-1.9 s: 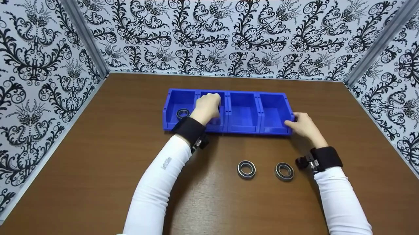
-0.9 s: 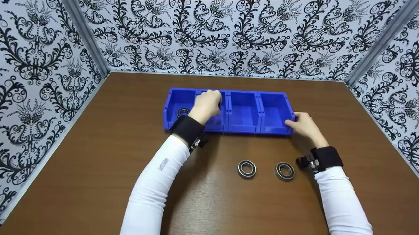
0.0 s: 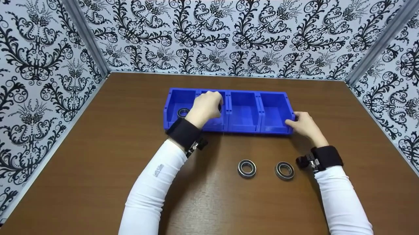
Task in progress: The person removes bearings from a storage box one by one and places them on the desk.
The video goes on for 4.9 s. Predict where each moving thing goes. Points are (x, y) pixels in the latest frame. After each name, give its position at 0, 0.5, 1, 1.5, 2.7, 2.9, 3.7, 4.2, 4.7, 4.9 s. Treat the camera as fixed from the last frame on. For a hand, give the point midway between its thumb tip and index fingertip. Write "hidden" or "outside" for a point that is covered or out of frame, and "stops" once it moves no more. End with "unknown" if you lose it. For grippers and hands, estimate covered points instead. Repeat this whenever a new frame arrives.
metal ball bearing: (219, 106) (218, 109) (217, 114) (216, 117) (214, 128) (214, 130) (213, 138) (214, 144) (214, 151) (214, 153)
left hand: (220, 111) (220, 115) (219, 119) (218, 123) (217, 134) (216, 137) (217, 147) (217, 152) (217, 157) (217, 158)

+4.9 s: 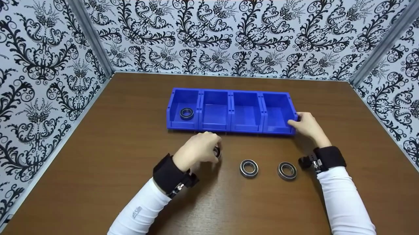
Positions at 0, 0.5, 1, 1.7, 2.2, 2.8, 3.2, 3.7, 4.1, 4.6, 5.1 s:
metal ball bearing: (216, 152) (216, 157) (217, 160) (218, 163) (218, 164) (218, 164) (218, 165) (218, 164) (218, 165) stops
left hand: (219, 158) (218, 163) (218, 166) (218, 169) (218, 169) (218, 169) (218, 170) (218, 170) (218, 170) (219, 170) (217, 165)

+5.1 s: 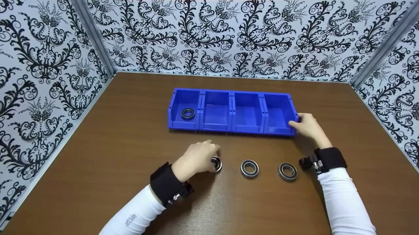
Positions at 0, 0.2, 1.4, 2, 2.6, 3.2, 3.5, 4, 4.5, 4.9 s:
left hand: (217, 165) (214, 162) (200, 135) (193, 124) (192, 117) stops

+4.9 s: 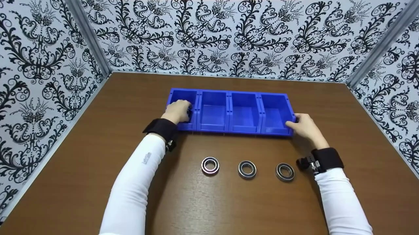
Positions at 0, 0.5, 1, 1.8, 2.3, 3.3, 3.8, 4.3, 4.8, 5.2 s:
metal ball bearing: (189, 114) (190, 113) (190, 113) (189, 113) (188, 112) (188, 110) (187, 108) (188, 106) (187, 103) (186, 101)
left hand: (189, 115) (188, 117) (188, 116) (187, 116) (186, 116) (187, 114) (188, 111) (189, 109) (188, 107) (188, 105)

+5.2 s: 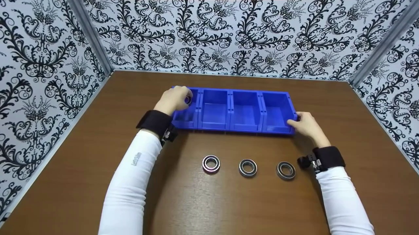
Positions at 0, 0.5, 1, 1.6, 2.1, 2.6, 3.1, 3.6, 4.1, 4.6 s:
metal ball bearing: (187, 99) (187, 98) (187, 99) (185, 100) (184, 103) (183, 106) (182, 110) (180, 115) (179, 119) (178, 126)
left hand: (189, 103) (190, 101) (189, 102) (188, 103) (188, 106) (186, 110) (186, 115) (184, 119) (183, 124) (182, 131)

